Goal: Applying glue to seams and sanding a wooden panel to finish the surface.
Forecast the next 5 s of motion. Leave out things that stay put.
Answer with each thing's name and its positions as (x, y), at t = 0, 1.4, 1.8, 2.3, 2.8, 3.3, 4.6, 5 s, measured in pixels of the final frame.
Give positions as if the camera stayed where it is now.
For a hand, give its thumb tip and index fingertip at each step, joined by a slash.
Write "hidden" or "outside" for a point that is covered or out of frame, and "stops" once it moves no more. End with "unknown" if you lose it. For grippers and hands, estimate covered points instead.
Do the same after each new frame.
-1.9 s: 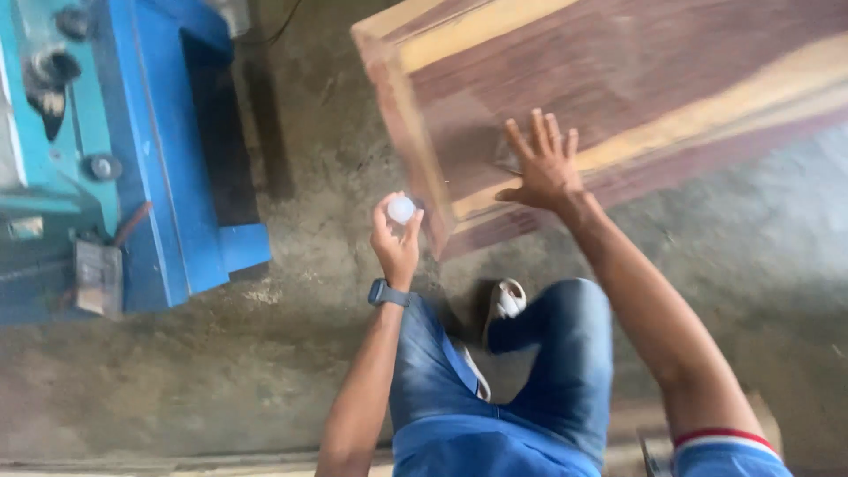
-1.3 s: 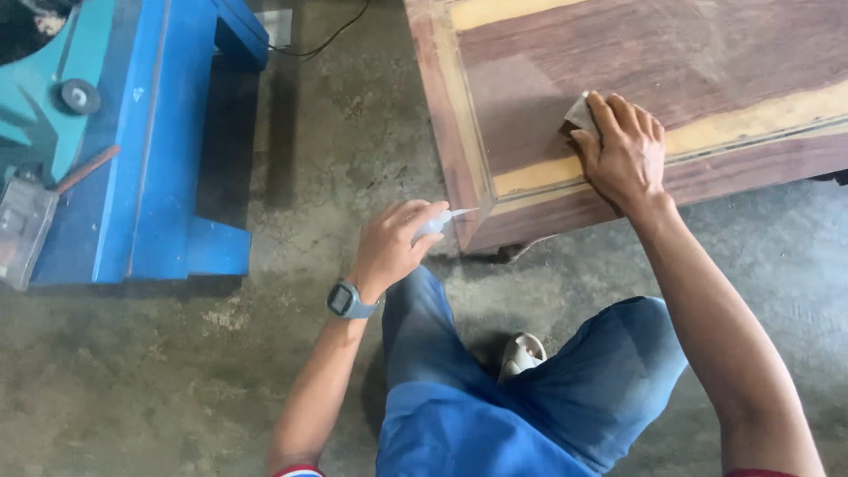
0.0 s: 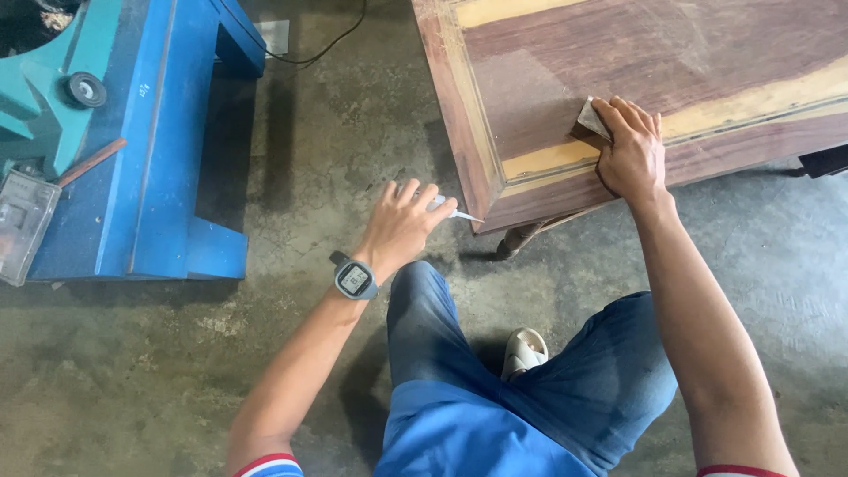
small white glue bottle: (435, 205) (447, 197) (445, 196) (452, 194) (430, 200) (401, 247) (416, 127) (391, 174)
gray-brown sanding block: (599, 122) (597, 122) (596, 122) (597, 120) (572, 138) (517, 232) (500, 221) (526, 170)
left hand: (430, 214)/(451, 204) (443, 201)/(454, 196) (442, 199)/(453, 196) (447, 197)/(457, 195) (426, 209)/(444, 191) (416, 250)/(407, 226) (432, 130)/(402, 104) (405, 175)/(376, 151)
right hand: (605, 146)/(594, 103) (606, 148)/(594, 103) (605, 149)/(595, 104) (602, 145)/(593, 103) (594, 158)/(571, 123) (535, 252)/(498, 228) (511, 239)/(473, 212) (562, 188)/(532, 167)

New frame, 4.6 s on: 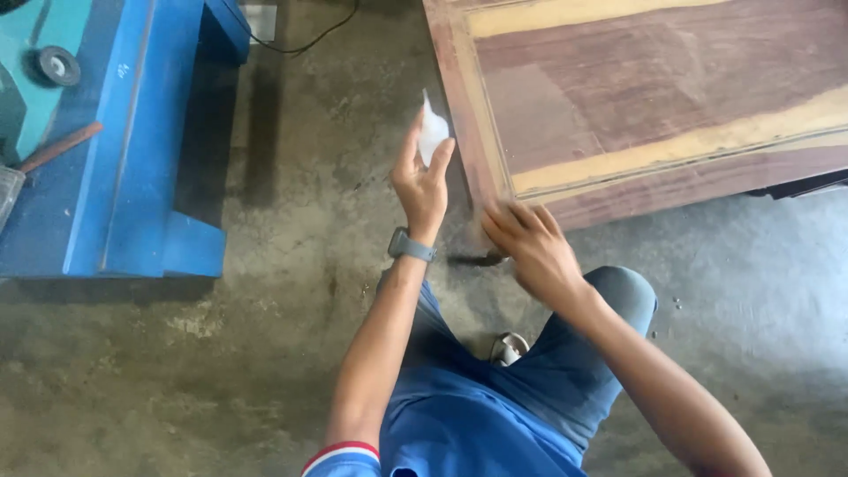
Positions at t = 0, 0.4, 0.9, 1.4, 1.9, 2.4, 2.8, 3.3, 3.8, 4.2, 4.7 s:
small white glue bottle: (432, 134) (402, 179) (407, 201) (460, 191) (478, 180) (480, 176) (483, 175) (484, 175) (463, 177) (419, 203) (455, 117)
gray-brown sanding block: (501, 229) (526, 180) (515, 206) (550, 216) (560, 216) (559, 214) (559, 215) (559, 215) (532, 222) (516, 184) (534, 229)
left hand: (448, 137)/(419, 109) (416, 181)/(387, 155) (423, 205)/(401, 181) (463, 207)/(482, 185) (470, 177)/(483, 165) (467, 172)/(487, 162) (475, 169)/(489, 164) (477, 170)/(486, 165) (459, 187)/(475, 158) (431, 209)/(414, 184) (473, 127)/(445, 101)
right hand: (515, 249)/(480, 221) (565, 201)/(537, 178) (524, 227)/(492, 201) (577, 251)/(541, 207) (579, 252)/(548, 208) (579, 252)/(547, 207) (579, 251)/(549, 207) (578, 253)/(547, 208) (549, 256)/(515, 219) (512, 203)/(495, 173) (551, 263)/(526, 222)

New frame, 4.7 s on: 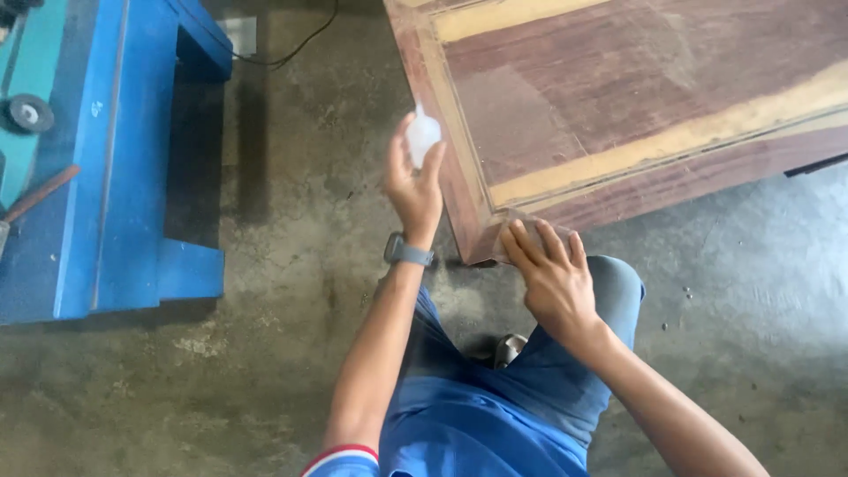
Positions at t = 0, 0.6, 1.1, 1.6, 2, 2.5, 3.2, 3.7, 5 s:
small white glue bottle: (423, 135) (445, 128) (445, 128) (440, 127) (442, 132) (442, 129) (438, 129) (431, 130) (438, 132)
gray-brown sanding block: (517, 241) (499, 215) (505, 214) (500, 206) (500, 167) (512, 237) (572, 106) (507, 208) (507, 244)
left hand: (441, 144)/(410, 119) (452, 131)/(425, 108) (450, 130)/(424, 108) (448, 131)/(422, 111) (448, 137)/(423, 117) (447, 132)/(422, 113) (442, 130)/(421, 114) (435, 130)/(417, 118) (445, 133)/(424, 119)
right hand: (537, 276)/(507, 236) (517, 250)/(484, 216) (519, 244)/(487, 211) (518, 236)/(479, 201) (523, 192)/(488, 160) (539, 268)/(499, 236) (587, 137)/(565, 101) (536, 216)/(505, 195) (525, 267)/(499, 237)

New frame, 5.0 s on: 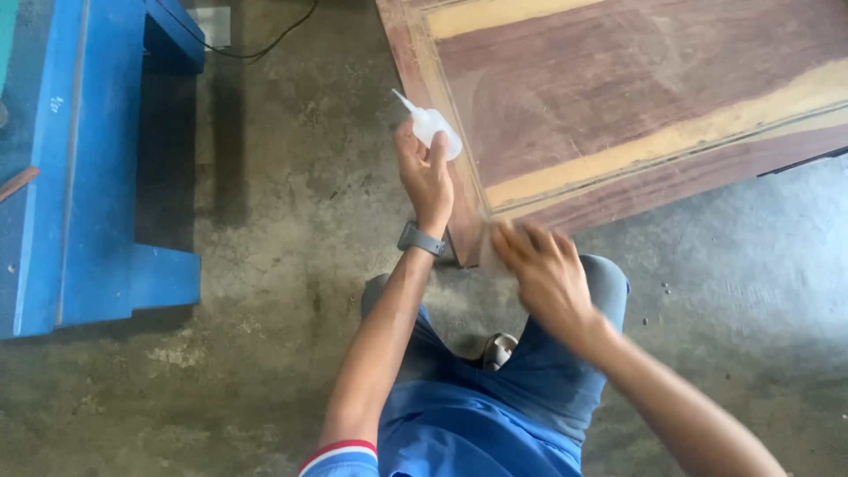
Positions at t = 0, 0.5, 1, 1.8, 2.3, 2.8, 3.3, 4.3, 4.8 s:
small white glue bottle: (435, 131) (446, 130) (440, 128) (446, 202) (451, 198) (448, 198) (448, 196) (380, 247) (366, 267)
gray-brown sanding block: (504, 246) (502, 194) (558, 124) (575, 124) (576, 124) (577, 125) (575, 125) (504, 212) (551, 166)
left hand: (442, 133)/(419, 118) (459, 135)/(431, 111) (451, 132)/(422, 108) (439, 194)/(450, 187) (433, 188)/(456, 183) (442, 196)/(456, 184) (440, 197)/(456, 183) (395, 249)/(373, 228) (381, 265)/(358, 251)
right hand: (523, 270)/(496, 239) (500, 213)/(488, 179) (576, 159)/(561, 113) (585, 161)/(587, 107) (587, 162)/(585, 108) (593, 158)/(584, 111) (592, 157)/(583, 110) (540, 224)/(490, 210) (586, 196)/(553, 157)

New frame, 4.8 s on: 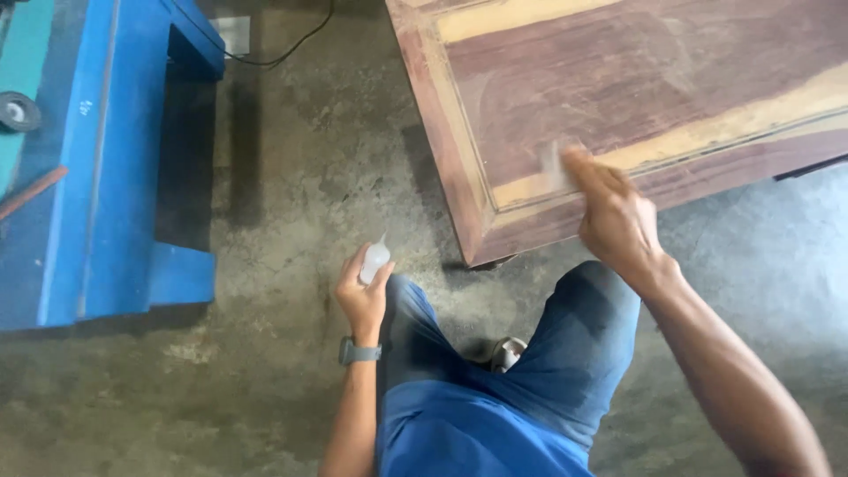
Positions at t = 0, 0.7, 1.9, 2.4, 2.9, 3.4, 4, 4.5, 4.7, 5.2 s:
small white glue bottle: (374, 262) (376, 264) (461, 110) (459, 111) (458, 106) (447, 111) (461, 119) (498, 123) (515, 134) (547, 159)
gray-brown sanding block: (562, 166) (508, 226) (529, 156) (505, 248) (626, 152) (726, 128) (830, 97) (720, 137) (592, 216) (631, 225)
left hand: (389, 261)/(367, 246) (389, 264)/(368, 251) (472, 114)/(449, 85) (470, 114)/(446, 87) (470, 119)/(448, 94) (456, 119)/(430, 96) (468, 128)/(446, 105) (513, 138)/(496, 108) (527, 156)/(530, 116) (538, 169)/(568, 147)
right hand: (596, 196)/(564, 157) (528, 238)/(505, 222) (543, 173)/(524, 148) (525, 269)/(497, 241) (644, 167)/(652, 163) (727, 147)/(729, 124) (846, 124)/(842, 80) (745, 154)/(757, 137) (607, 238)/(582, 211) (626, 252)/(609, 215)

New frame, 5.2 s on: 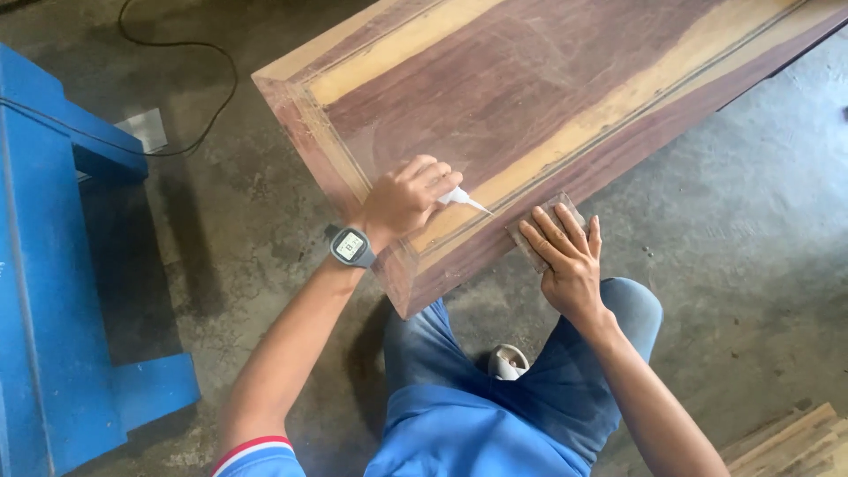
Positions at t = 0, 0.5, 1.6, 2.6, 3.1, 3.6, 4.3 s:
small white glue bottle: (448, 193) (444, 188) (444, 180) (457, 168) (365, 174) (334, 180) (336, 177)
gray-brown sanding block: (547, 229) (547, 229) (548, 231) (547, 230) (600, 64) (485, 121) (524, 177)
left hand: (445, 203)/(460, 178) (434, 188)/(451, 176) (443, 183)/(461, 177) (457, 175)/(474, 166) (386, 175)/(359, 155) (343, 179)/(318, 171) (340, 175)/(316, 167)
right hand: (552, 255)/(523, 227) (556, 254)/(524, 227) (552, 255)/(523, 229) (550, 260)/(523, 228) (598, 83)/(607, 62) (518, 124)/(484, 116) (552, 176)/(521, 156)

